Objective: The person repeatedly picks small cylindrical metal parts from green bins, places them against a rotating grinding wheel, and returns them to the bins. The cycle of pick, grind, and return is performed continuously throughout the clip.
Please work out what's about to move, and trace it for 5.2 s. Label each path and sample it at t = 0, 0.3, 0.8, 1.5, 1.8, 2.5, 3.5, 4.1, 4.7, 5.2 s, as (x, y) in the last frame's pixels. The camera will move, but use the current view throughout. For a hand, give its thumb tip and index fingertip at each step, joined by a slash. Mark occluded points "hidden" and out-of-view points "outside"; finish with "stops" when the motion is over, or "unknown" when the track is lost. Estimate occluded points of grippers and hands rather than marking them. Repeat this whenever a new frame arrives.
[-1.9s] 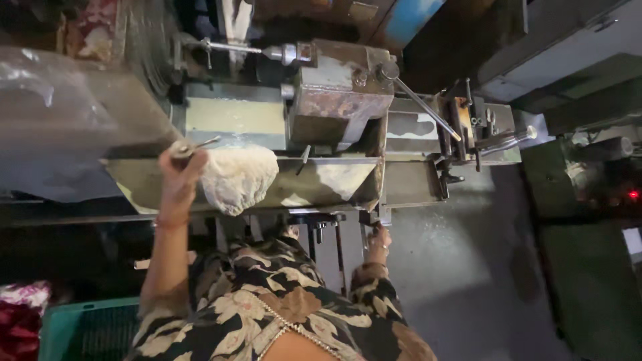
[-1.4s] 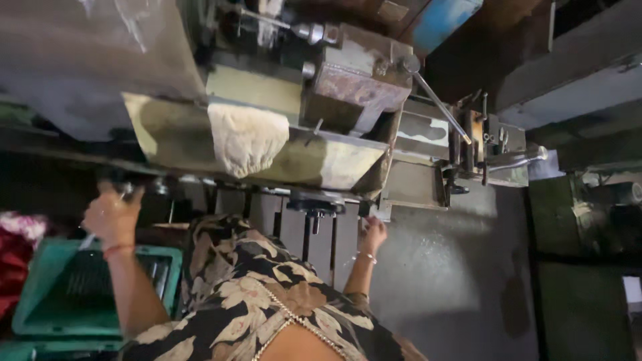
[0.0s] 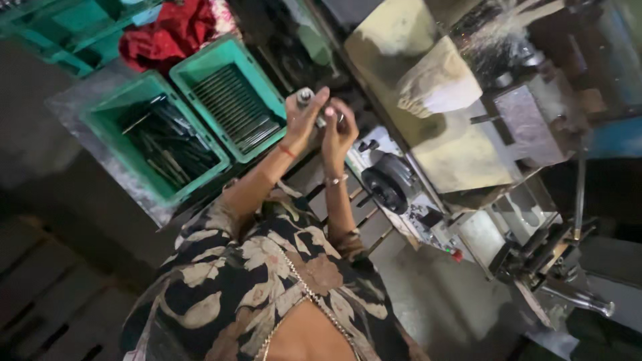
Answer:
steel shaft: (305, 97) (280, 105) (269, 135) (260, 136) stops
steel shaft: hidden hidden hidden hidden (171, 140) (320, 126) (336, 142) (401, 169) (427, 178) (412, 168)
metal ring clamp with screw (lathe dog): (307, 98) (314, 74) (350, 139) (334, 168) (331, 163) (331, 126) (358, 136) (401, 168) (431, 179) (414, 167)
small metal tightening key: hidden hidden hidden hidden hidden hidden hidden (408, 198) (432, 208) (420, 196)
left hand: (327, 92)/(311, 108) (291, 108)/(287, 119) (276, 135)/(273, 133) (183, 144)/(183, 129) (182, 135)/(182, 128) (326, 139)/(334, 118) (370, 151)/(365, 146) (416, 185)/(413, 175) (438, 194)/(435, 190) (427, 181)/(422, 177)
right hand: (333, 111)/(334, 104) (334, 94)/(332, 89) (364, 161)/(363, 155) (347, 184)/(344, 179) (343, 179)/(341, 175) (343, 148)/(346, 142) (369, 168)/(366, 165) (411, 197)/(410, 193) (425, 212)/(409, 214) (417, 201)/(401, 207)

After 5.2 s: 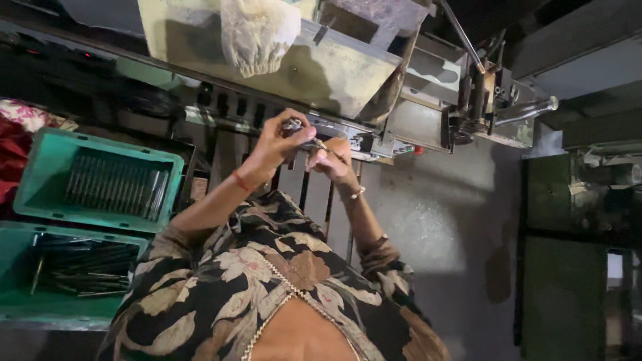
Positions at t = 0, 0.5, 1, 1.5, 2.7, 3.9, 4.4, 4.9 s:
steel shaft: (291, 130) (234, 169) (137, 173) (215, 99) outside outside outside outside
metal ring clamp with screw (lathe dog): (294, 126) (245, 133) (115, 155) (211, 60) outside outside outside outside
long metal tailstock lever: (462, 35) (462, 35) (462, 35) (462, 35) (451, 39) (454, 33) (454, 28) (450, 35)
small metal tightening key: (321, 146) (280, 155) (292, 170) (352, 84) hidden hidden hidden hidden
left hand: (312, 132)/(307, 131) (240, 129)/(239, 136) (107, 141)/(116, 155) (220, 60)/(216, 63) outside outside outside outside
right hand: (319, 155)/(314, 167) (275, 156)/(285, 165) (280, 160)/(286, 170) (344, 74)/(345, 79) (483, 59)/(477, 77) (490, 55)/(483, 70) (490, 54)/(485, 68) (475, 69)/(472, 82)

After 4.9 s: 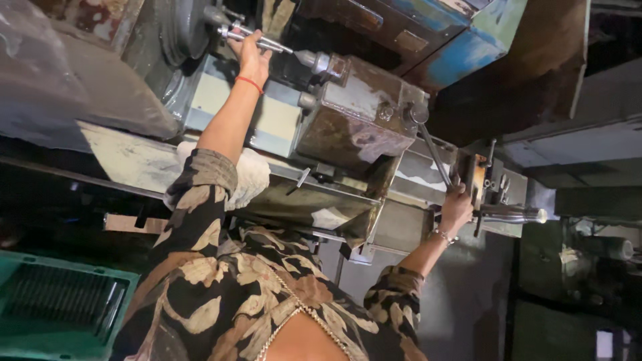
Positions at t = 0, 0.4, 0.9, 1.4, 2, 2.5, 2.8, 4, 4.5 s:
steel shaft: (253, 43) (258, 42) (192, 131) (96, 235) (63, 298) (28, 307) (96, 305) (104, 321) (104, 321)
metal ring clamp with screw (lathe dog): (237, 28) (235, 21) (230, 47) hidden hidden hidden hidden hidden hidden
metal ring clamp with screw (lathe dog): (225, 32) (223, 18) (196, 123) (101, 230) (71, 289) (31, 302) (52, 269) (185, 263) (178, 268)
long metal tailstock lever: (435, 157) (446, 166) stops
left hand: (260, 22)/(235, 13) (254, 2)/(237, 4) (221, 129)/(211, 149) (123, 218)/(111, 227) (87, 267)/(72, 286) (41, 276)/(58, 287) (105, 276)/(113, 280) (32, 342)/(35, 344) (57, 329)/(47, 323)
right hand: (463, 180)/(460, 188) (434, 226)/(421, 230) (365, 255)/(361, 249) (210, 224)/(211, 228) (95, 259)/(95, 262) (59, 290)/(59, 278) (88, 266)/(87, 254) (218, 272)/(218, 266) (197, 273)/(198, 266)

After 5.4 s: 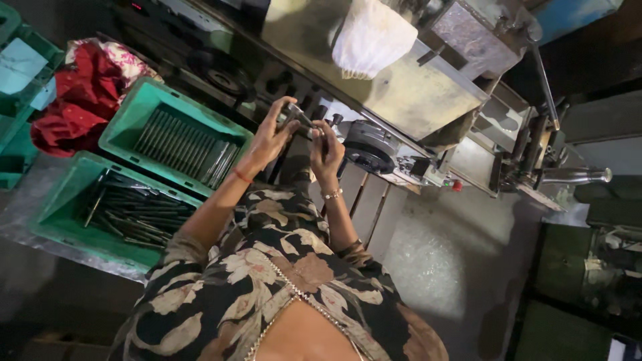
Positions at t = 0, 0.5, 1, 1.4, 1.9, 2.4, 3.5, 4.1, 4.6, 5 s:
steel shaft: (287, 118) (291, 146) (272, 151) (298, 135) (288, 152) (298, 158) (294, 75) outside outside outside
metal ring clamp with screw (lathe dog): (295, 111) (294, 145) (292, 125) (304, 132) (307, 127) (316, 134) (296, 73) outside outside hidden
long metal tailstock lever: (547, 88) (547, 88) (547, 88) (547, 88) (547, 88) (547, 88) (547, 88) (547, 88) (533, 83) (530, 85)
small metal tightening key: hidden hidden (313, 142) (328, 142) (328, 143) (340, 161) (428, 112) hidden hidden hidden
left hand: (298, 124)/(294, 102) (302, 154)/(298, 133) (306, 128)/(302, 130) (322, 138)/(313, 133) (322, 135)/(317, 133) (327, 139)/(322, 141) (302, 87)/(296, 73) outside outside outside
right hand: (315, 131)/(317, 122) (318, 133)/(312, 148) (306, 147)/(318, 143) (320, 154)/(331, 143) (320, 151)/(329, 146) (332, 170)/(330, 170) (419, 107)/(420, 110) (569, 99)/(563, 114) (551, 116)/(539, 131) (553, 118)/(540, 132)

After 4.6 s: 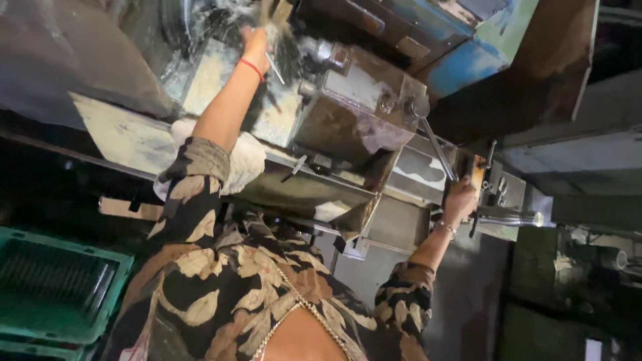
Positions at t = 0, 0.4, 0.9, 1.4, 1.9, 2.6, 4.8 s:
steel shaft: hidden hidden (265, 25) (278, 37) (283, 36) (259, 35) (89, 211)
steel shaft: (273, 64) (272, 64) (273, 60) (281, 58) (290, 34) (269, 34) (272, 27)
metal ring clamp with screw (lathe dog): hidden hidden (236, 12) (249, 12) (257, 10) (231, 21) (94, 207)
metal ring clamp with screw (lathe dog): (253, 29) hidden hidden hidden (268, 10) (242, 14) hidden
long metal tailstock lever: (438, 148) (437, 149) (437, 151) (440, 150) (440, 148) (440, 149) (441, 165)
left hand: (269, 16)/(258, 9) (267, 21)/(260, 15) (269, 10)/(265, 8) (284, 9)/(274, 5) (291, 16)/outside (255, 2)/(244, 1) (111, 202)/(96, 207)
right hand: (469, 172)/(462, 183) (471, 173)/(464, 185) (470, 175)/(460, 188) (473, 170)/(466, 184) (477, 170)/(469, 179) (476, 168)/(469, 182) (225, 204)/(220, 205)

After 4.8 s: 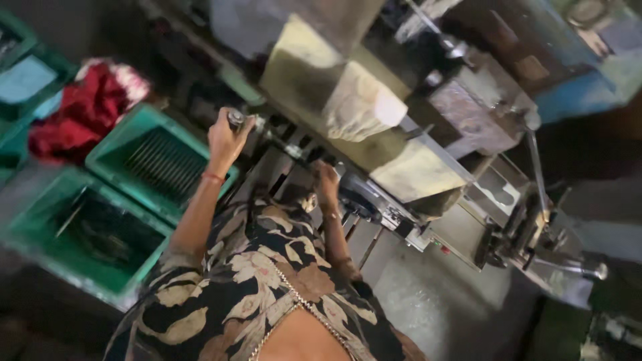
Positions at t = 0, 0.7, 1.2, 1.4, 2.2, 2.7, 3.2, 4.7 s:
steel shaft: (236, 120) (160, 157) (164, 178) (152, 180) (204, 191) (193, 199) stops
steel shaft: hidden hidden hidden hidden hidden (128, 206) (134, 213) (241, 182)
metal ring clamp with screw (lathe dog): (237, 119) (175, 148) (182, 166) (171, 167) (245, 139) (281, 171) (288, 178) (250, 177)
left hand: (253, 119)/(239, 120) (194, 137)/(187, 155) (200, 156)/(179, 169) (186, 150)/(175, 167) (215, 189)/(215, 181) (134, 197)/(130, 200) (134, 197)/(135, 196) (261, 186)/(254, 176)
right hand: (322, 159)/(315, 159) (219, 140)/(212, 150) (209, 148)/(204, 160) (203, 151)/(193, 155) (271, 148)/(270, 143) (302, 180)/(301, 177) (309, 187)/(306, 183) (281, 181)/(280, 193)

